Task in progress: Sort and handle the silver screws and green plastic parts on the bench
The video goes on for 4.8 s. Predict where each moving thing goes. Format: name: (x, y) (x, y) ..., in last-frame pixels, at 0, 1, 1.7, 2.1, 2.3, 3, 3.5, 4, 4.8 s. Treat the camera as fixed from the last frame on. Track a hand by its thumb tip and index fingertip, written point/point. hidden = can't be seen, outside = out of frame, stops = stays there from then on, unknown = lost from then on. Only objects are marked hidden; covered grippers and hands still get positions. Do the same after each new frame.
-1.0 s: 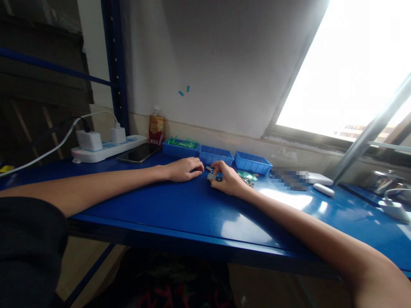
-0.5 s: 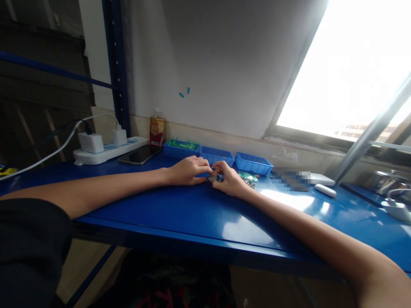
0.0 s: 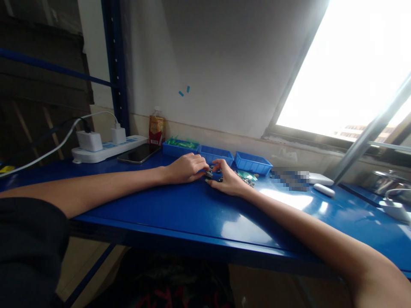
left hand: (204, 174)/(206, 171) (205, 174)/(206, 173) (204, 176)/(205, 173) (203, 176)/(202, 176) (205, 176)/(205, 174) (207, 177)/(202, 176) stops
right hand: (210, 182)/(213, 165) (211, 177)/(210, 173) (210, 177)/(209, 175) (209, 177)/(209, 177) (210, 176)/(210, 177) (210, 177)/(210, 174) (208, 180)/(209, 178) stops

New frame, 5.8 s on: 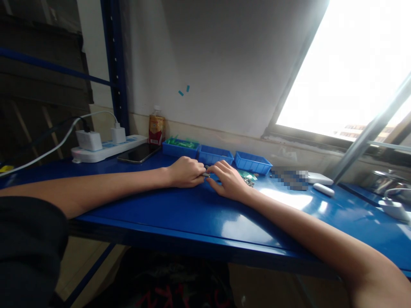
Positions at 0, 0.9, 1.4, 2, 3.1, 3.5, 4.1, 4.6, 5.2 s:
silver screw: (207, 175) (206, 175) (206, 175) (210, 172) (210, 169) (228, 156) hidden hidden hidden
left hand: (205, 178)/(198, 177) (204, 178)/(198, 177) (203, 178)/(198, 177) (206, 177)/(205, 172) (206, 171)/(207, 170) (203, 174)/(203, 172) (203, 175)/(203, 176) (207, 178)/(215, 169) (205, 176)/(202, 172)
right hand: (209, 180)/(208, 175) (207, 179)/(209, 178) (207, 178)/(210, 180) (210, 173)/(213, 178) (212, 172)/(211, 169) (230, 158)/(231, 158) (234, 157)/(235, 157) (227, 156)/(228, 158) (222, 157)/(222, 159)

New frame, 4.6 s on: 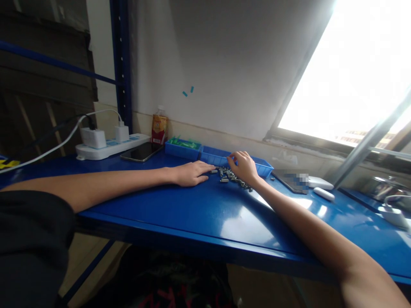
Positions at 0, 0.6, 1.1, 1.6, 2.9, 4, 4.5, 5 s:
left hand: (208, 180)/(217, 171) (206, 177)/(204, 173) (205, 172)/(205, 170) (214, 175)/(213, 170) (208, 177)/(212, 171) (211, 179)/(211, 172) (211, 174)/(210, 174) (211, 175)/(210, 173)
right hand: (229, 159)/(229, 160) (223, 159)/(224, 161) (215, 170)/(215, 170) (210, 181)/(211, 175) (213, 175)/(215, 178) (213, 175)/(216, 179) (213, 175)/(214, 174) (213, 174)/(214, 174)

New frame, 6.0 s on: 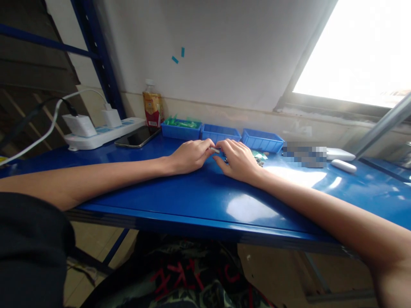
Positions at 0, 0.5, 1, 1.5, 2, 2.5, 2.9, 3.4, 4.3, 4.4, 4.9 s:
silver screw: (215, 150) (215, 148) (217, 145) (232, 132) hidden hidden hidden hidden hidden hidden hidden
left hand: (214, 152)/(213, 151) (215, 154)/(216, 148) (214, 148)/(215, 151) (216, 160)/(218, 151) (211, 153)/(213, 150) (212, 147)/(209, 148) (206, 139)/(206, 144) (210, 144)/(212, 141) (210, 143)/(210, 145) (210, 145)/(211, 142) (209, 146)/(209, 145)
right hand: (215, 156)/(217, 150) (219, 150)/(219, 154) (222, 147)/(221, 145) (234, 135)/(236, 134) (236, 129)/(239, 125) (210, 149)/(210, 149) (213, 149)/(213, 143) (214, 146)/(215, 149) (214, 146)/(215, 147) (215, 144)/(216, 147) (214, 146)/(213, 142)

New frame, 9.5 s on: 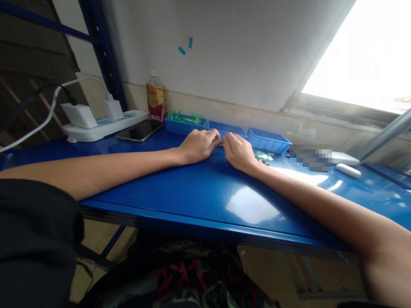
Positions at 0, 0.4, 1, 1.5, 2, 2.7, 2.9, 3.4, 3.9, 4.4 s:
silver screw: (221, 143) (222, 142) (221, 144) (221, 142) (220, 141) (219, 139) (220, 139) (220, 136) (222, 139) (227, 136)
left hand: (220, 142)/(218, 140) (220, 144)/(219, 142) (221, 145)/(219, 143) (220, 143)/(219, 139) (219, 142)/(219, 139) (219, 143)/(222, 132) (221, 142)/(217, 141) (219, 138)/(220, 134) (220, 138)/(217, 138) (221, 144)/(223, 135)

